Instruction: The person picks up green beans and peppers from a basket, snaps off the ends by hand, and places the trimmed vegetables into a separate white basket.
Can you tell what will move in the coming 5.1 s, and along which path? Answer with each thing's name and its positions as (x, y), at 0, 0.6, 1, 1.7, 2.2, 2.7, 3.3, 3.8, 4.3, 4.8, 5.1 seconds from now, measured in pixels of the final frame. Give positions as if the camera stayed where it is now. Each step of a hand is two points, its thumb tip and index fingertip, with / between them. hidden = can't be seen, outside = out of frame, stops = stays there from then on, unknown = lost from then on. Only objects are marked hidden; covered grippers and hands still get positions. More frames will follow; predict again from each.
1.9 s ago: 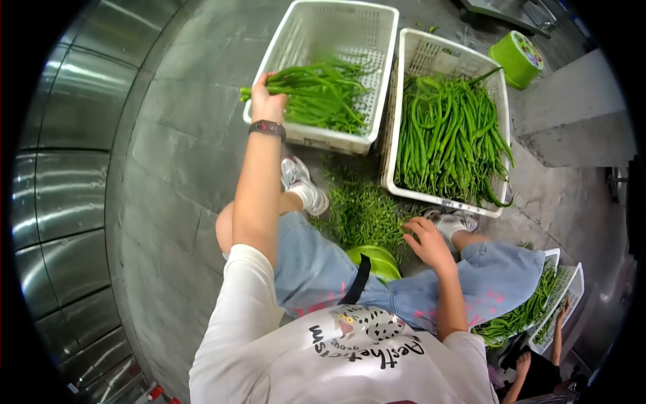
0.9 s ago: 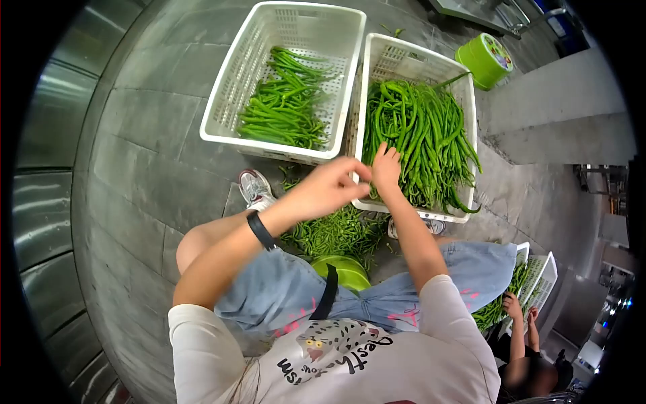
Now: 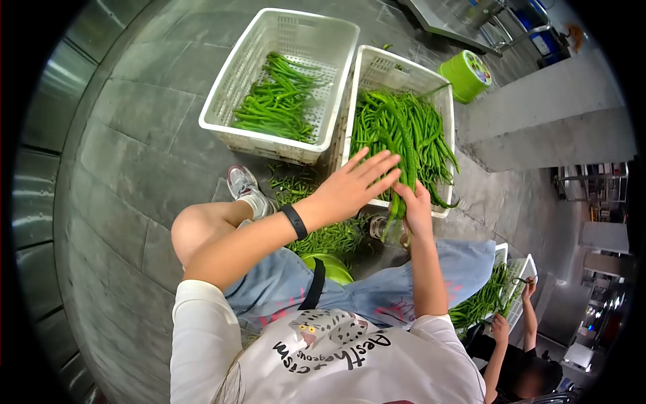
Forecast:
bunch of long green peppers: (402, 162) (370, 227) (350, 208) (338, 216) (348, 220) (345, 227) (346, 234) (310, 178) (302, 172) stops
left hand: (367, 188)/(396, 171) (373, 221)/(397, 198) (374, 214)/(378, 210) (373, 207)/(374, 219) (378, 222)/(382, 207) (379, 227)/(384, 227) (377, 236)/(386, 223) (315, 134)/(313, 138) (291, 127)/(289, 137) (278, 124)/(279, 136) (273, 124)/(276, 135)
right hand: (397, 185)/(395, 176) (398, 209)/(371, 221) (396, 203)/(392, 196) (408, 197)/(402, 192) (393, 208)/(391, 205) (405, 203)/(394, 198) (388, 209)/(381, 220) (361, 224)/(361, 221) (346, 221)/(340, 219) (342, 220)/(342, 221) (371, 209)/(366, 210)

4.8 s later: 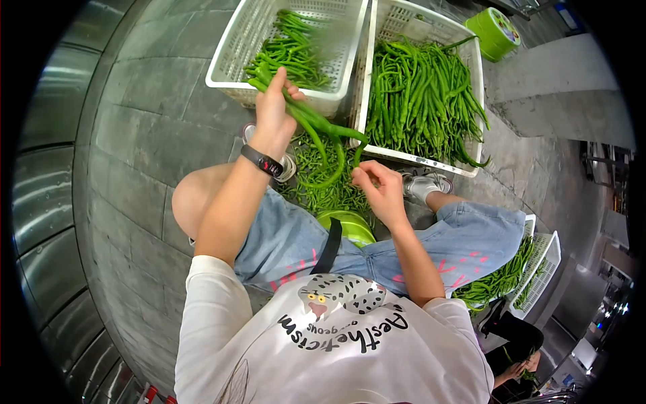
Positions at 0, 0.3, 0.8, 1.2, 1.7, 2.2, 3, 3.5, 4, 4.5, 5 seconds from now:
bunch of long green peppers: (311, 119) (310, 117) (303, 101) (282, 68) (288, 73) hidden hidden hidden hidden hidden hidden
bunch of long green peppers: hidden hidden hidden hidden hidden hidden (431, 97) (377, 151) (370, 157) (362, 165) (362, 163)
left hand: (281, 69)/(283, 82) (277, 71)/(282, 82) (262, 71)/(267, 75) (237, 44)/(247, 48) (254, 43)/(250, 49) (350, 89)/(355, 82) (358, 108)/(379, 86) (380, 171)/(394, 154) (388, 165)/(392, 159) (386, 177)/(389, 178) (386, 175)/(382, 177)
right hand: (357, 170)/(357, 173) (390, 158)/(384, 160) (368, 170)/(368, 160) (381, 148)/(372, 153) (398, 118)/(403, 113) (408, 92)/(423, 86) (425, 112)/(449, 91) (440, 162)/(418, 145) (406, 157)/(407, 153) (406, 157)/(404, 167) (395, 164)/(395, 164)

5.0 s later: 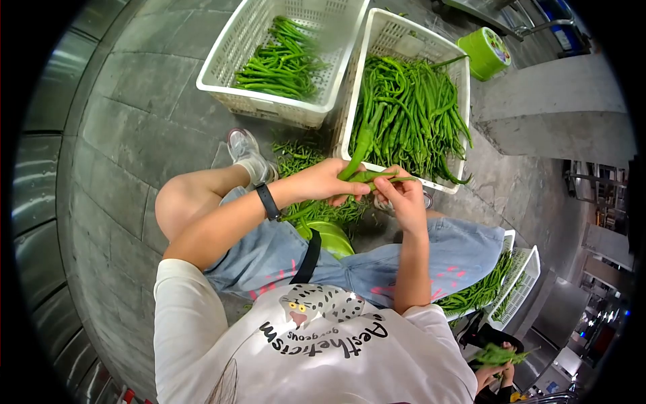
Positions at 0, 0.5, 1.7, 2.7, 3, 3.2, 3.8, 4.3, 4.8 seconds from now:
bunch of long green peppers: (345, 178) (351, 181) (335, 185) (343, 187) (346, 201) (342, 195) (345, 198) (309, 157) (306, 152)
left hand: (369, 191)/(364, 192) (371, 195)/(369, 183) (367, 194)/(363, 194) (365, 199)/(360, 197) (362, 217)/(357, 205) (369, 202)/(367, 198) (368, 204)/(362, 193) (330, 109)/(333, 107) (319, 109)/(313, 112)
right hand: (378, 180)/(378, 180) (373, 193)/(377, 189) (381, 199)/(384, 191) (366, 198)/(371, 184) (387, 169)/(383, 169) (370, 181)/(367, 183) (388, 174)/(384, 181) (366, 178)/(362, 184) (317, 191)/(326, 192)

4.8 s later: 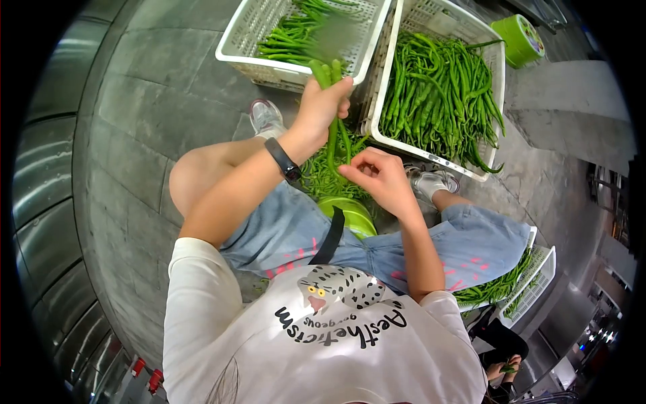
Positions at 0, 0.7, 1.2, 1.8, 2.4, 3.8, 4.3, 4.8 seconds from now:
bunch of long green peppers: (334, 126) (352, 132) (319, 107) (310, 96) (302, 47) hidden hidden hidden
bunch of long green peppers: hidden hidden hidden hidden hidden (489, 80) (422, 131) (368, 133)
left hand: (350, 80)/(344, 84) (357, 79)/(351, 86) (310, 47)/(310, 50) (309, 48)/(308, 51) (254, 28)/(253, 38) (353, 106)/(351, 94) (402, 163)/(414, 93) (389, 132)/(394, 113)
right hand: (345, 169)/(355, 170) (410, 146)/(400, 151) (384, 188)/(383, 177) (390, 150)/(388, 140) (429, 169)/(425, 166) (506, 74)/(508, 73) (425, 118)/(431, 102) (416, 127)/(414, 118)

